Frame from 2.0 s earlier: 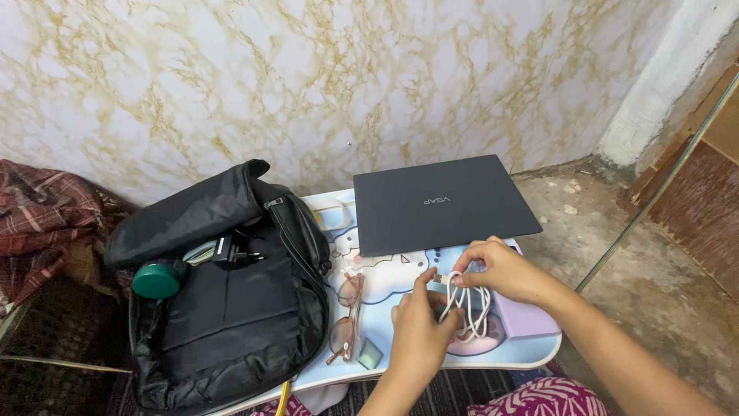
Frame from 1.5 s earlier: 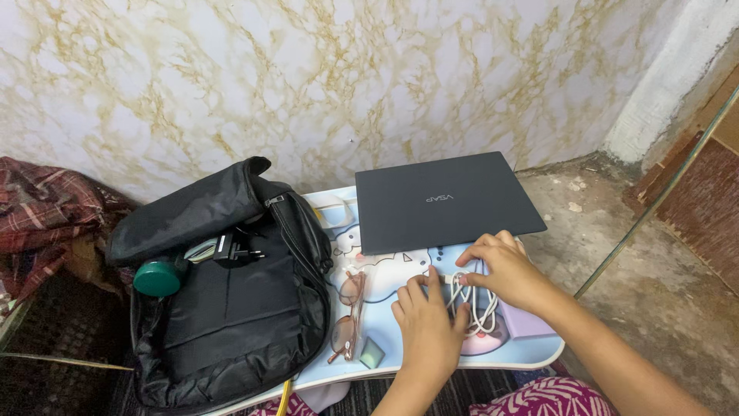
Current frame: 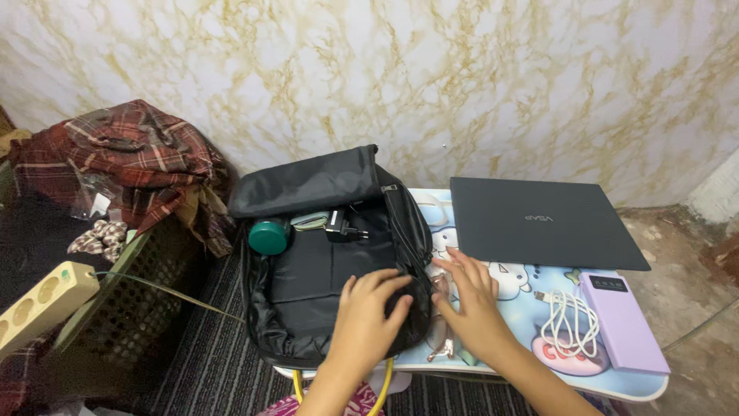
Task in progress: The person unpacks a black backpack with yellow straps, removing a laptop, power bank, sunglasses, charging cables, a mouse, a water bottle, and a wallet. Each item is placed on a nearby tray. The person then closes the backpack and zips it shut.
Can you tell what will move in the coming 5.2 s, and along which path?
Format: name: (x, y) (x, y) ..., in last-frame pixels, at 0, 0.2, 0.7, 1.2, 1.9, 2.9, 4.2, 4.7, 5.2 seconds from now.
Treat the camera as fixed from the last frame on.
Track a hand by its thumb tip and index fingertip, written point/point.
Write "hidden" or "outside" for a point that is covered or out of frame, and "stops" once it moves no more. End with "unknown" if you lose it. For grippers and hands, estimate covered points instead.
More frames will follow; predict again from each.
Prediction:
black charger with cord: (341, 224) (341, 224) (341, 223) (343, 234) (344, 240) (344, 250) (349, 249) (362, 227) (363, 207)
left hand: (407, 301)/(406, 281) (357, 267)/(352, 249) (331, 245)/(315, 220) (328, 239)/(329, 239) (328, 238)/(330, 233) (335, 241)/(319, 234) (315, 231)/(319, 217) (352, 282)/(348, 224) (313, 258)/(355, 221)
right hand: (435, 299)/(437, 261) (400, 277)/(400, 241) (346, 248)/(369, 211) (351, 243)/(357, 235) (359, 239)/(353, 234) (367, 236)/(362, 227) (359, 210)/(367, 193) (375, 163)/(385, 138) (398, 134)/(394, 113)

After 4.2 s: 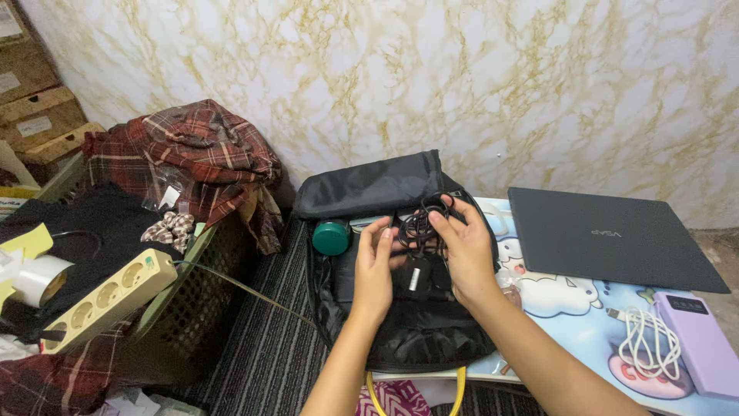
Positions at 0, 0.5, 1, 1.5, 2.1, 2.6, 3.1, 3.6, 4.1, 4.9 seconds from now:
black charger with cord: (421, 253) (467, 232) (490, 214) (472, 209) (495, 232) (511, 236) (606, 290) (605, 324) (614, 331) (599, 337)
left hand: (388, 233)/(390, 219) (453, 287)/(442, 228) (429, 260)/(459, 226) (439, 268)/(396, 205) (462, 280)/(412, 211) (494, 290)/(456, 228) (605, 352)/(578, 304) (593, 359)/(585, 329) (606, 364)/(596, 343) (598, 381)/(588, 345)
right hand: (436, 215)/(441, 198) (494, 169)/(496, 144) (552, 141)/(532, 120) (535, 183)/(527, 126) (560, 193)/(539, 179) (580, 209)/(552, 176) (638, 239)/(605, 226) (618, 283)/(606, 279) (614, 286)/(607, 284) (607, 290)/(610, 280)

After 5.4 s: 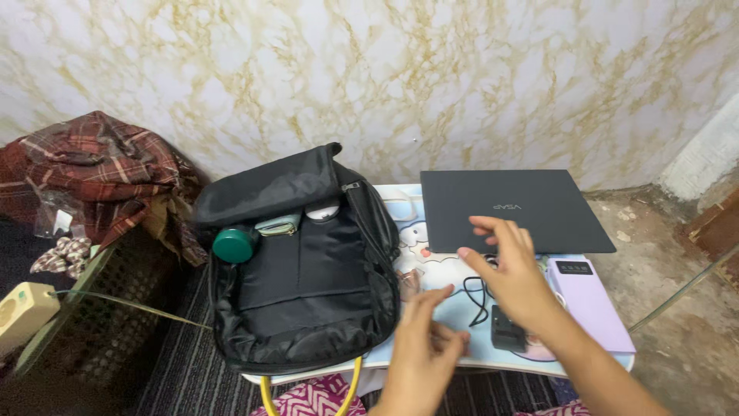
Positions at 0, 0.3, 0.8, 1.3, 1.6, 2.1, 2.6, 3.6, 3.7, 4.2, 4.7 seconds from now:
round white case: (322, 211) (322, 211) (322, 211) (325, 217) (327, 221) (324, 237) (322, 251) (323, 240) (320, 236) (328, 230) (366, 232)
left hand: (462, 339)/(452, 292) (358, 297)/(350, 260) (316, 245)/(308, 224) (318, 252)/(310, 216) (314, 246)/(313, 222) (313, 246)/(314, 226) (304, 253)/(314, 235) (304, 259)/(314, 250) (301, 255)/(312, 247) (291, 269)/(295, 208) (385, 279)/(345, 201)
right hand: (459, 255)/(473, 223) (374, 265)/(389, 216) (330, 245)/(336, 213) (332, 253)/(332, 211) (334, 251)/(334, 221) (330, 253)/(323, 224) (320, 268)/(317, 232) (338, 233)/(331, 218) (337, 230)/(331, 213) (354, 219)/(339, 192) (413, 235)/(393, 202)

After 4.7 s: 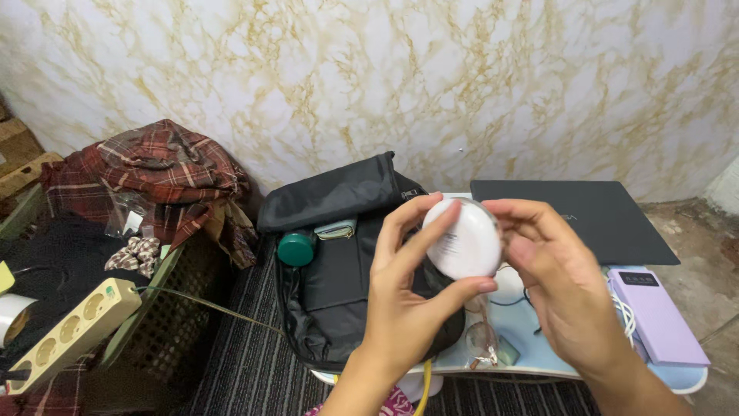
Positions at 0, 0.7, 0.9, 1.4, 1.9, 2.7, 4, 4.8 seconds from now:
round white case: (463, 239) (524, 257) (545, 251) (538, 255) (513, 255) (517, 278) stops
left hand: (492, 287)/(457, 207) (512, 273)/(502, 234) (559, 279)/(549, 241) (555, 291)/(529, 224) (525, 280)/(513, 225) (530, 303)/(510, 233) (293, 266)/(281, 249) (288, 251)/(277, 234)
right hand: (519, 243)/(492, 210) (551, 257)/(557, 224) (570, 265)/(554, 235) (566, 249)/(532, 239) (527, 255)/(517, 242) (530, 280)/(534, 264) (327, 270)/(332, 232) (314, 272)/(302, 238)

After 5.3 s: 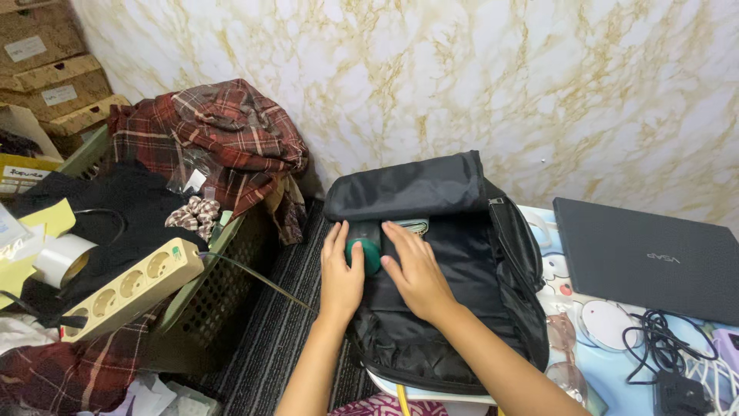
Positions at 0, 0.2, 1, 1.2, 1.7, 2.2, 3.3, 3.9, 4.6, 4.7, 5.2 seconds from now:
clear bottle with green lid: (364, 246) (367, 248) (383, 261) (392, 261) (426, 261) (514, 260) (708, 232) (680, 248) (587, 243) (580, 243) (567, 234)
left hand: (359, 242)/(345, 220) (359, 248)/(354, 228) (390, 267)/(380, 233) (406, 282)/(380, 230) (397, 265)/(381, 236) (488, 280)/(475, 225) (701, 276)/outside (662, 270)/(654, 209) (563, 248)/(573, 215) (557, 246)/(569, 212) (539, 235)/(555, 208)
right hand: (385, 260)/(387, 227) (381, 265)/(379, 237) (394, 248)/(397, 244) (393, 254)/(405, 232) (448, 242)/(432, 232) (571, 235)/(523, 202) (724, 273)/(699, 201) (719, 295)/(675, 217) (603, 266)/(588, 221) (594, 264)/(580, 225) (573, 257)/(571, 218)

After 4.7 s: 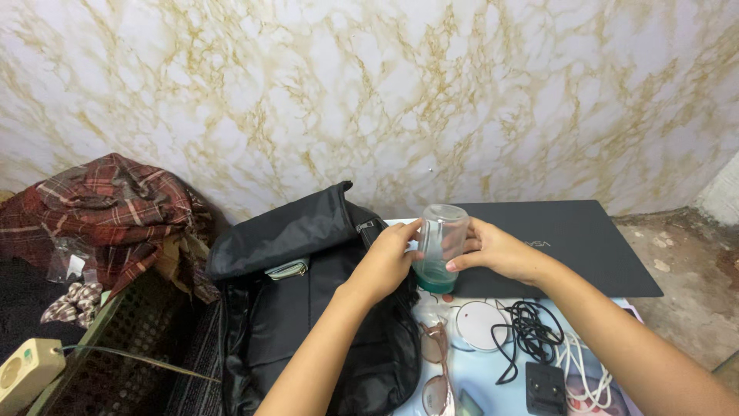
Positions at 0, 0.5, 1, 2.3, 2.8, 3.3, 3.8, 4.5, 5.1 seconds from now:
clear bottle with green lid: (441, 247) (433, 240) (431, 241) (418, 240) (418, 240) (418, 240) (418, 240) (418, 240) hidden
light blue wallet: (286, 269) (286, 269) (286, 269) (286, 269) (277, 266) (277, 278) (286, 298) (285, 302) (273, 267)
left hand: (418, 256)/(423, 220) (407, 247)/(414, 219) (406, 252)/(412, 215) (264, 290)/(240, 270) (273, 294)/(231, 268) (255, 290)/(242, 270) (253, 293)/(248, 277) (256, 296)/(249, 271) (185, 281)/(198, 231)
right hand: (450, 267)/(440, 230) (438, 262)/(437, 223) (433, 273)/(437, 222) (305, 268)/(320, 249) (304, 289)/(304, 261) (290, 283)/(293, 259) (302, 276)/(303, 268) (293, 293)/(300, 260) (291, 246)/(290, 194)

